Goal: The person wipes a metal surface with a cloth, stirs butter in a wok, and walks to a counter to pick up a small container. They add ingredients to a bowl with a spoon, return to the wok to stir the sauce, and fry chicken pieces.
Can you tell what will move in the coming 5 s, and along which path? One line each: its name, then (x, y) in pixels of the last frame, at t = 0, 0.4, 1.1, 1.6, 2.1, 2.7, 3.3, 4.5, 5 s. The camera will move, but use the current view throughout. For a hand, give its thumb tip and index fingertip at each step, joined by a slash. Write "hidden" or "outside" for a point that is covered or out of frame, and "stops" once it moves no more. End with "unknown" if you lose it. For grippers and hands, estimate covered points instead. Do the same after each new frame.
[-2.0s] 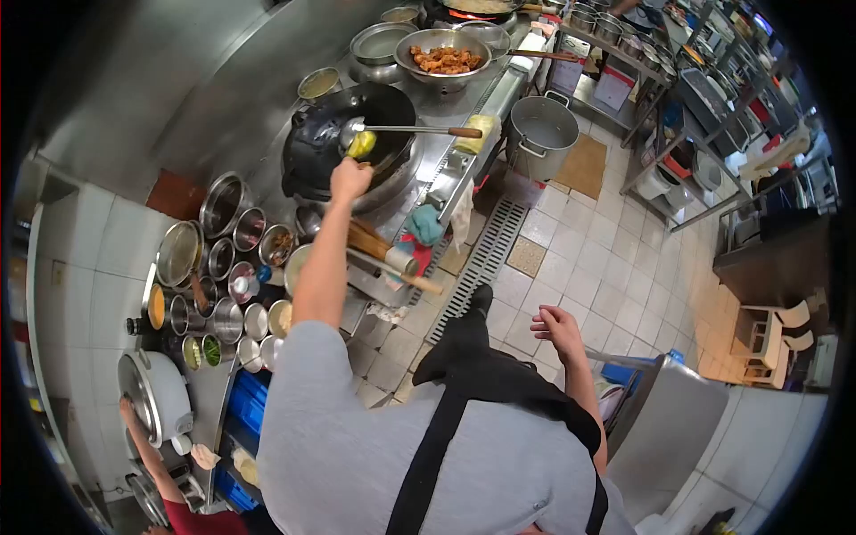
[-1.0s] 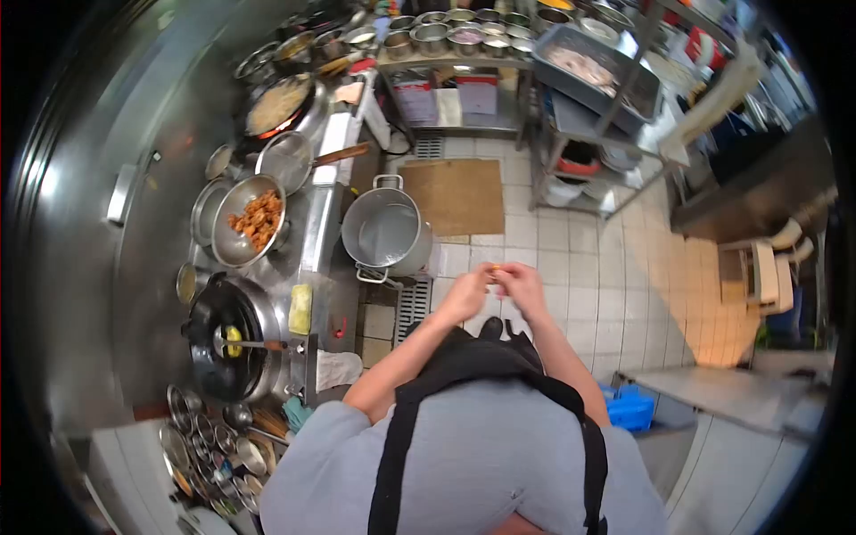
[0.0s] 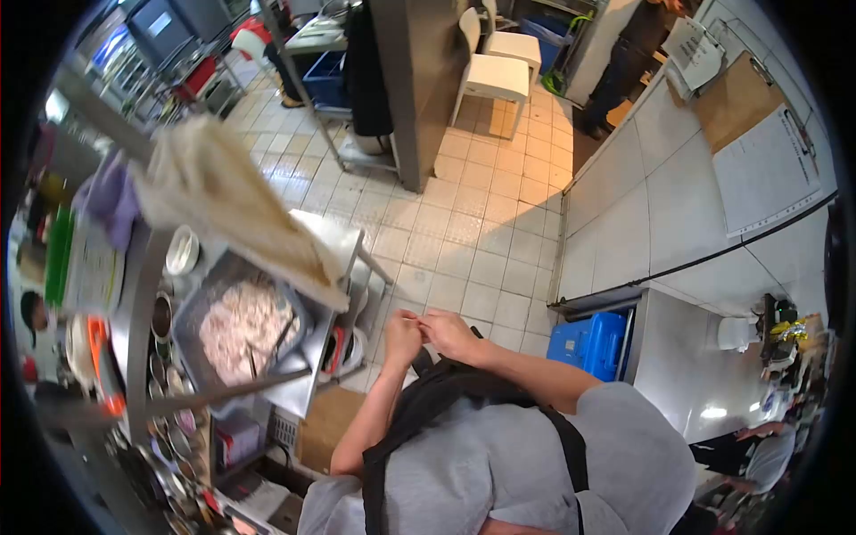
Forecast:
left hand: (414, 321)/(416, 318) (457, 171)/(452, 170) (425, 243)/(421, 249) (432, 400)/(429, 403) (328, 495)/(319, 475) (326, 528)/(327, 519) (253, 512)/(260, 507) outside outside
right hand: (424, 330)/(420, 325) (519, 115)/(515, 114) (462, 151)/(452, 149) (404, 334)/(388, 336) (340, 488)/(324, 490) (277, 509)/(262, 497) (255, 510)/(258, 511) outside outside

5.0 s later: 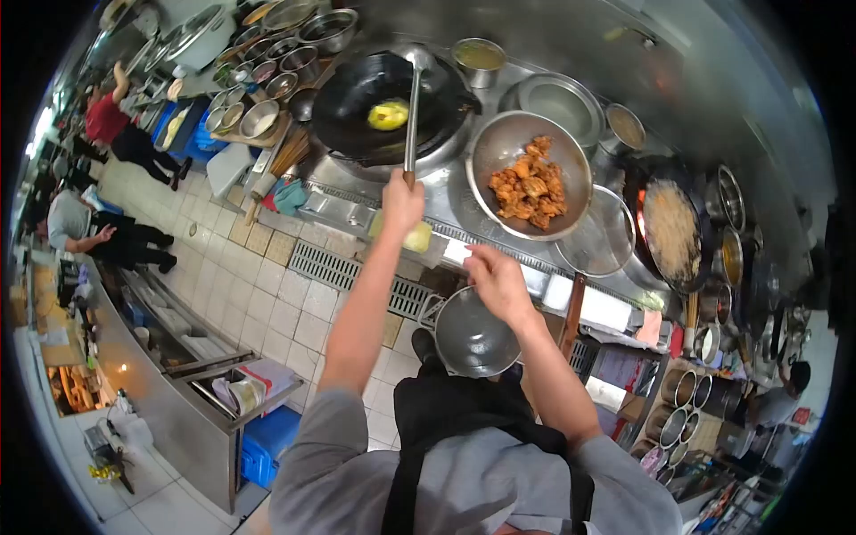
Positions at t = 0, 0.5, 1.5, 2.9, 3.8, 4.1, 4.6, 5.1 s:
long metal ladle with wooden handle: (412, 120) (668, 241) (699, 285) (705, 251) (699, 263) (708, 270) (699, 289) (706, 259)
wire strainer with wooden handle: (594, 231) (594, 231) (619, 256) (669, 191) (684, 229) (688, 238) (697, 248) (692, 238)
left hand: (420, 181)/(412, 179) (673, 371)/(678, 349) (611, 357)/(610, 348) (663, 278)/(659, 253) (682, 301)/(678, 295) (684, 297)/(680, 293) (702, 302)/(699, 298) (698, 305)/(696, 300)
right hand: (472, 260)/(470, 250) (674, 319)/(673, 306) (709, 323)/(708, 327) (730, 295)/(728, 292) (712, 312)/(709, 308) (716, 323)/(717, 315) (699, 331)/(697, 327) (717, 312)/(717, 307)

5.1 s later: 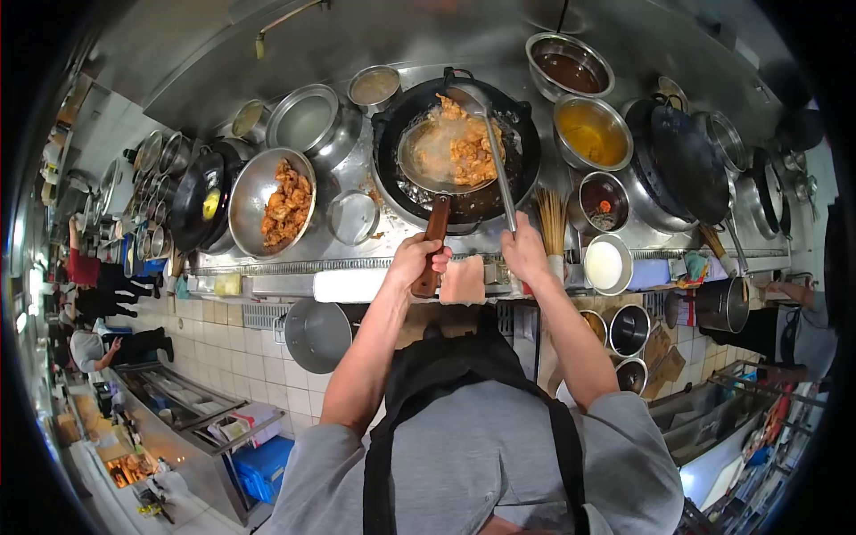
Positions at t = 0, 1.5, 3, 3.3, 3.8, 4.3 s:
long metal ladle with wooden handle: (498, 163) (522, 158) (462, 200) (479, 188) (477, 210) (484, 195)
wire strainer with wooden handle: (445, 154) (451, 159) (346, 218) stops
left hand: (438, 242)/(443, 235) (440, 298)/(439, 277) (345, 315)/(348, 309) (259, 266)/(272, 270) (243, 246)/(241, 248) (220, 221)/(218, 217)
right hand: (508, 231)/(513, 223) (537, 244)/(542, 227) (468, 281)/(470, 272) (480, 261)/(482, 258) (481, 289)/(484, 280) (482, 281)/(486, 271)

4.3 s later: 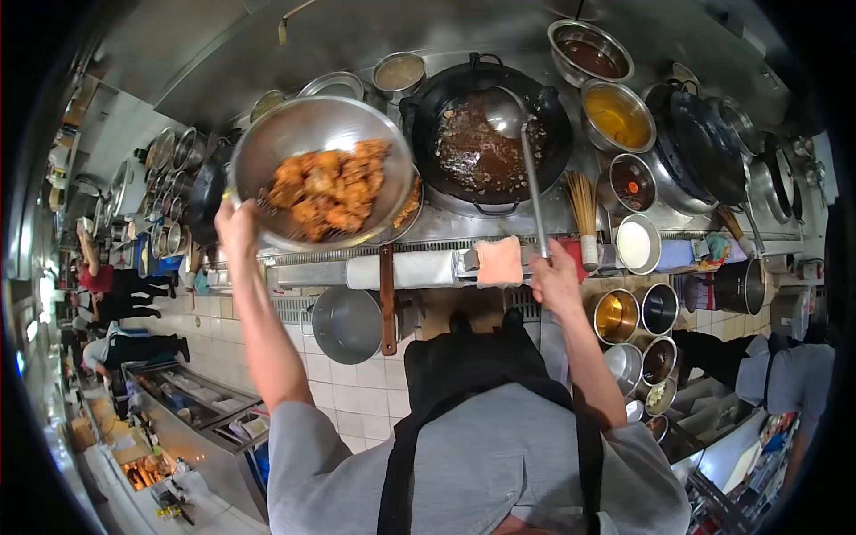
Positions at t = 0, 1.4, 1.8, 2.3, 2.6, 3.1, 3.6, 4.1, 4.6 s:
long metal ladle with wooden handle: (530, 171) (549, 188) (510, 185) (497, 202) (493, 174) (506, 169) (520, 162) (546, 174) (537, 167)
wire strainer with wooden handle: (399, 214) (399, 214) (399, 214) (399, 214) (399, 214) (374, 208) (357, 220) (282, 200) (311, 165)
large steel colander bowl: (322, 174) (360, 87) (288, 186) (284, 203) stops
left hand: (252, 203)/(250, 200) (298, 93)/(286, 83) (266, 231)/(264, 227) (278, 246)/(278, 247) (299, 269)/(313, 286) (397, 311)/(398, 314) (370, 364)/(375, 364) (290, 292)/(282, 288) (339, 315)/(344, 315)
right hand: (532, 256)/(533, 247) (580, 266)/(582, 235) (537, 267)/(543, 243) (520, 281)/(532, 254) (510, 255)/(523, 230) (536, 240)/(541, 217) (556, 238)/(558, 215) (578, 252)/(582, 230) (563, 245)/(570, 223)

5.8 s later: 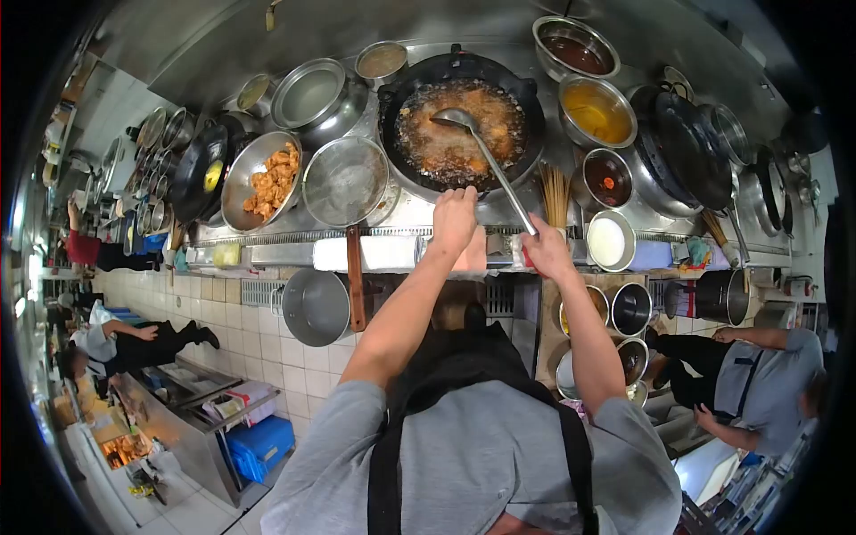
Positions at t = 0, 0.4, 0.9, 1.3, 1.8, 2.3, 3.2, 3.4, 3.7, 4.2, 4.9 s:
long metal ladle with wooden handle: (492, 163) (497, 159) (470, 147) (461, 166) (337, 241) (174, 221) (181, 196) (183, 201) (164, 211) (177, 200) (182, 193)
left hand: (474, 198)/(470, 199) (472, 200)/(470, 197) (468, 203)/(467, 193) (336, 344)/(332, 341) (282, 435)/(283, 433) (268, 426)/(270, 426) (183, 336)/(184, 336) (169, 310)/(171, 307) (185, 317)/(187, 317) (192, 341)/(193, 341) (191, 328)/(190, 329)
right hand: (527, 232)/(529, 211) (525, 225)/(530, 205) (504, 219)/(508, 198) (472, 236)/(483, 215) (365, 292)/(372, 277) (191, 243)/(193, 246) (185, 231)/(191, 229) (188, 230)/(192, 226) (169, 243)/(175, 240) (180, 231)/(187, 223) (183, 230)/(189, 225)

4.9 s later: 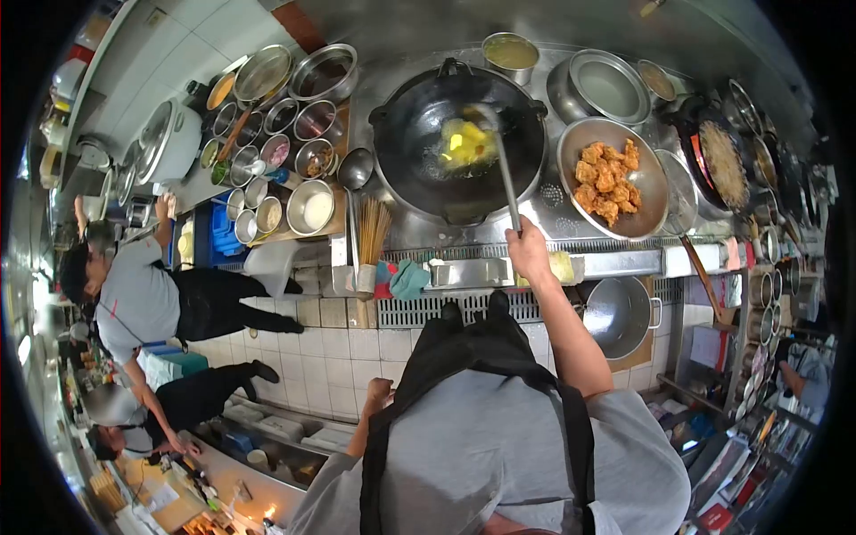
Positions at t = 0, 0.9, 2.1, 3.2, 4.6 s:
long metal ladle with wooden handle: (503, 163) (446, 192) (510, 181) (486, 183) (269, 182)
left hand: (392, 385)/(389, 385) (371, 368)/(374, 370) (368, 372)/(368, 372) (347, 390)/(349, 390) (228, 301)/(230, 298)
right hand: (512, 230)/(517, 222) (468, 259)/(475, 250) (503, 254)/(511, 243) (512, 245)/(520, 219) (217, 191)/(223, 188)

